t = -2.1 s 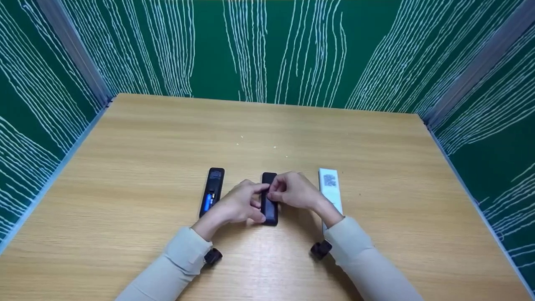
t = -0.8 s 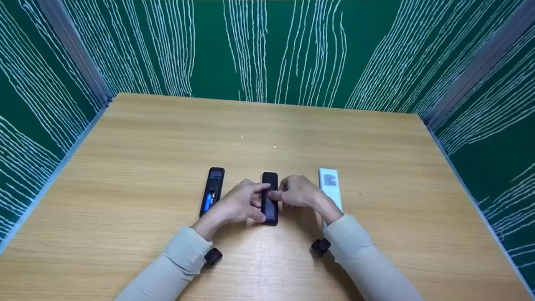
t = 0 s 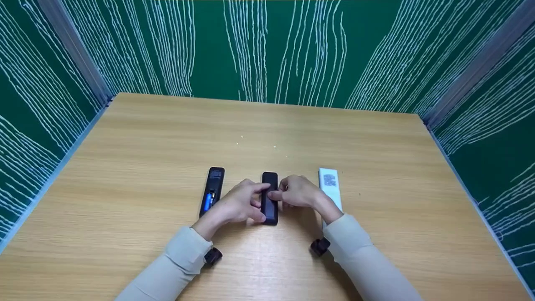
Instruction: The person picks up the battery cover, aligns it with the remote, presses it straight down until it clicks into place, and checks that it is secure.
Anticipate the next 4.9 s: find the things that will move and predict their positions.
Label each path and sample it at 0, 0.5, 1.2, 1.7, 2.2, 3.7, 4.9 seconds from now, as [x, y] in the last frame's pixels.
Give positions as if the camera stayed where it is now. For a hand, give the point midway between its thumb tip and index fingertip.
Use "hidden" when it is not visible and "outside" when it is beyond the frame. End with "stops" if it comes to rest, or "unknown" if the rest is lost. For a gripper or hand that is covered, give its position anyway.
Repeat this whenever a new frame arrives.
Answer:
right hand: [286, 196] [286, 196] [286, 196] [287, 197] [287, 198] [288, 212] [287, 201]

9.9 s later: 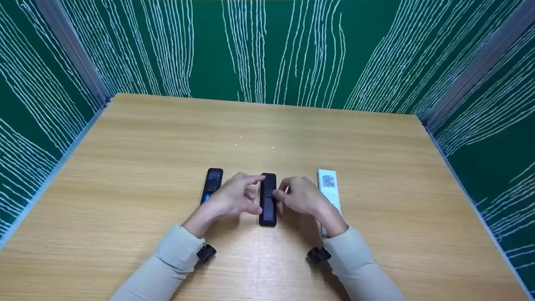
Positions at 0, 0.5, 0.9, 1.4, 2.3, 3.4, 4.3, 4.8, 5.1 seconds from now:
left hand: [273, 193] [259, 172] [240, 169] [216, 174] [216, 186] [217, 198] stops
right hand: [287, 194] [284, 184] [281, 178] [265, 173] [245, 180] [241, 188] [241, 192] stops

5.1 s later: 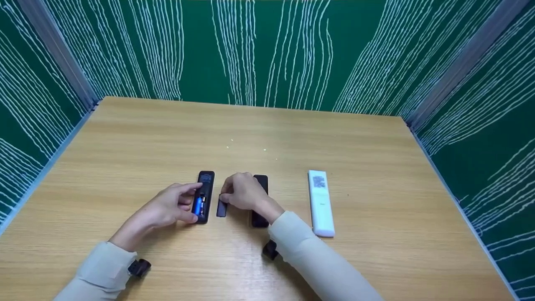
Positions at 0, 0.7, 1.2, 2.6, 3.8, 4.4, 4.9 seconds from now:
black battery cover: [222, 207] [214, 202] [205, 202] [201, 205] stops
right hand: [232, 195] [225, 187] [217, 186] [212, 190] [214, 190] [218, 192] [218, 192]

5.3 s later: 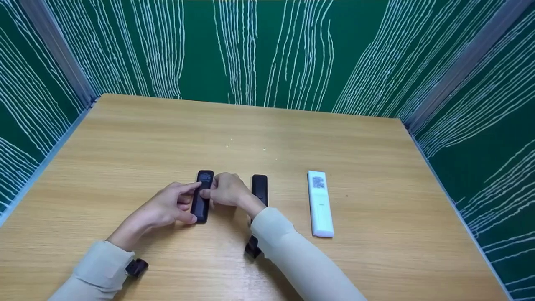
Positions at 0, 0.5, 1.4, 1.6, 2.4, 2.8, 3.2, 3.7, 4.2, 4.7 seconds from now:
right hand: [218, 193] [218, 193] [221, 193] [220, 194] [218, 203] [217, 208] [217, 210] [219, 202] [219, 197] [219, 198]

